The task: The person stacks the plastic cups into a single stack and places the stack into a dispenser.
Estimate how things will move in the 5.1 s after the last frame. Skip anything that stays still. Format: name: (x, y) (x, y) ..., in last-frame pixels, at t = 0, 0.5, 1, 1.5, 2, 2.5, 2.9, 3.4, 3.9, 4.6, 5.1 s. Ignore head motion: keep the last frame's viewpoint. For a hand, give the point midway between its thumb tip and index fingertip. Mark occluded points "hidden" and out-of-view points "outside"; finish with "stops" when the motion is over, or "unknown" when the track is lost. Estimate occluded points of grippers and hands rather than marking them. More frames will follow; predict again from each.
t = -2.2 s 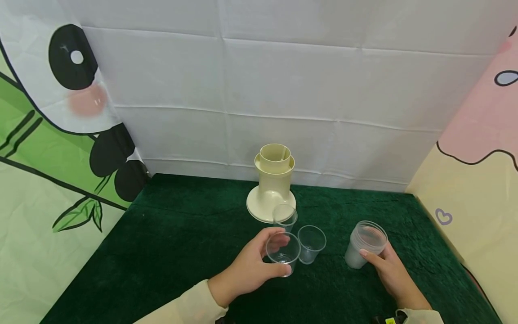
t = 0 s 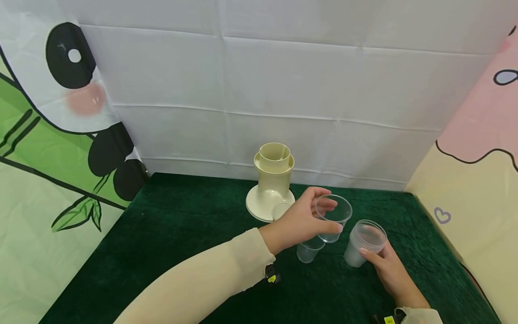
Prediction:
clear plastic cup: (331, 216) (348, 214) (366, 209) (375, 204) (379, 210) (380, 219) (376, 222) (373, 228) (370, 236) hidden hidden
left hand: (329, 207) (346, 205) (364, 200) (373, 196) (378, 201) (378, 212) (374, 215) (369, 221) (368, 226) (359, 218) (343, 209)

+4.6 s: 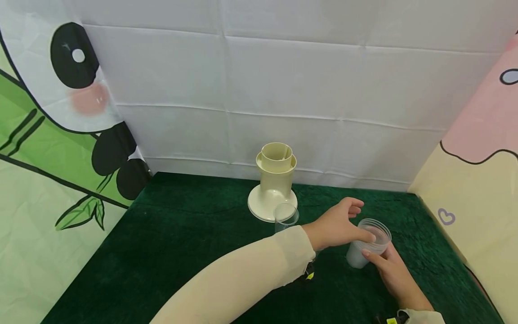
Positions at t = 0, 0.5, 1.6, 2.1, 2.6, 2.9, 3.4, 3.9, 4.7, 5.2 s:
left hand: (361, 219) (346, 210) (274, 198) (269, 204) (269, 207) (270, 209) (275, 210) (280, 210) (283, 209) (284, 206)

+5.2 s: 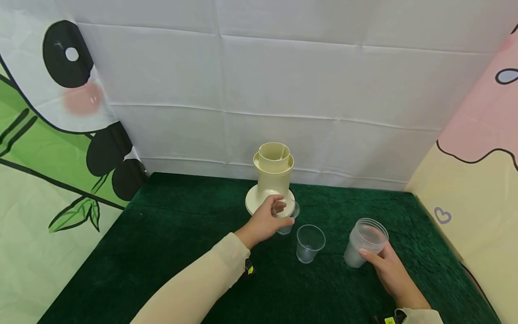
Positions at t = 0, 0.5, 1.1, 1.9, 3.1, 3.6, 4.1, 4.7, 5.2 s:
clear plastic cup: (287, 216) (288, 209) (307, 201) (339, 203) (378, 209) (381, 215) (377, 222) (375, 226) (371, 235)
left hand: (282, 206) (283, 200) (303, 192) (336, 194) (377, 198) (380, 205) (375, 212) (372, 217) (369, 217)

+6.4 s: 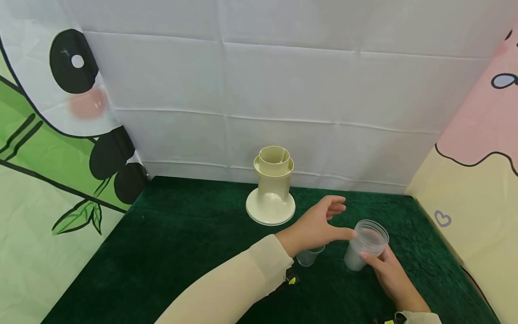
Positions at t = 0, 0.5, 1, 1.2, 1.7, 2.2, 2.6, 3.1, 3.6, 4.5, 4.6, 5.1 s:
clear plastic cup: (308, 256) (308, 256) (308, 256) (308, 256) (308, 256) (308, 256) (312, 248) (314, 246) (316, 244) (346, 224) (350, 221) (360, 215)
left hand: (342, 214) (317, 215) (303, 221) (300, 223) (299, 229) (300, 235) (301, 237) (302, 237) (304, 234) (331, 216) (336, 213) (345, 203)

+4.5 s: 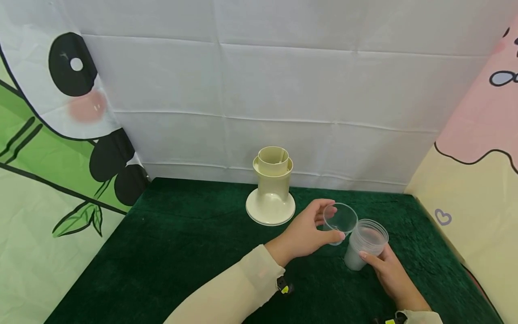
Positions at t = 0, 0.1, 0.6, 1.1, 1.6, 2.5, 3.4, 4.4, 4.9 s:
clear plastic cup: (338, 223) (342, 220) (352, 212) (366, 209) (379, 213) (374, 223) (370, 238) hidden hidden
left hand: (331, 215) (335, 213) (344, 203) (357, 199) (373, 203) (368, 214) (362, 228) (354, 230) (348, 230)

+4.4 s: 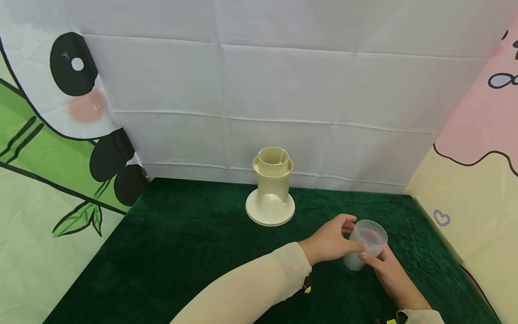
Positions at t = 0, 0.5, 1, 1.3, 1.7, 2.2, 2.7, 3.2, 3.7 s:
stack of clear plastic cups: (365, 245) (364, 245) (365, 245) (365, 245) (364, 244) (347, 243) (328, 243) (316, 224) (304, 185)
left hand: (354, 230) (348, 230) (348, 234) (354, 237) (353, 235) (338, 231) (319, 230) (305, 212) (292, 175)
right hand: (353, 237) (356, 241) (370, 238) (367, 239) (364, 238) (349, 234) (330, 231) (316, 213) (304, 175)

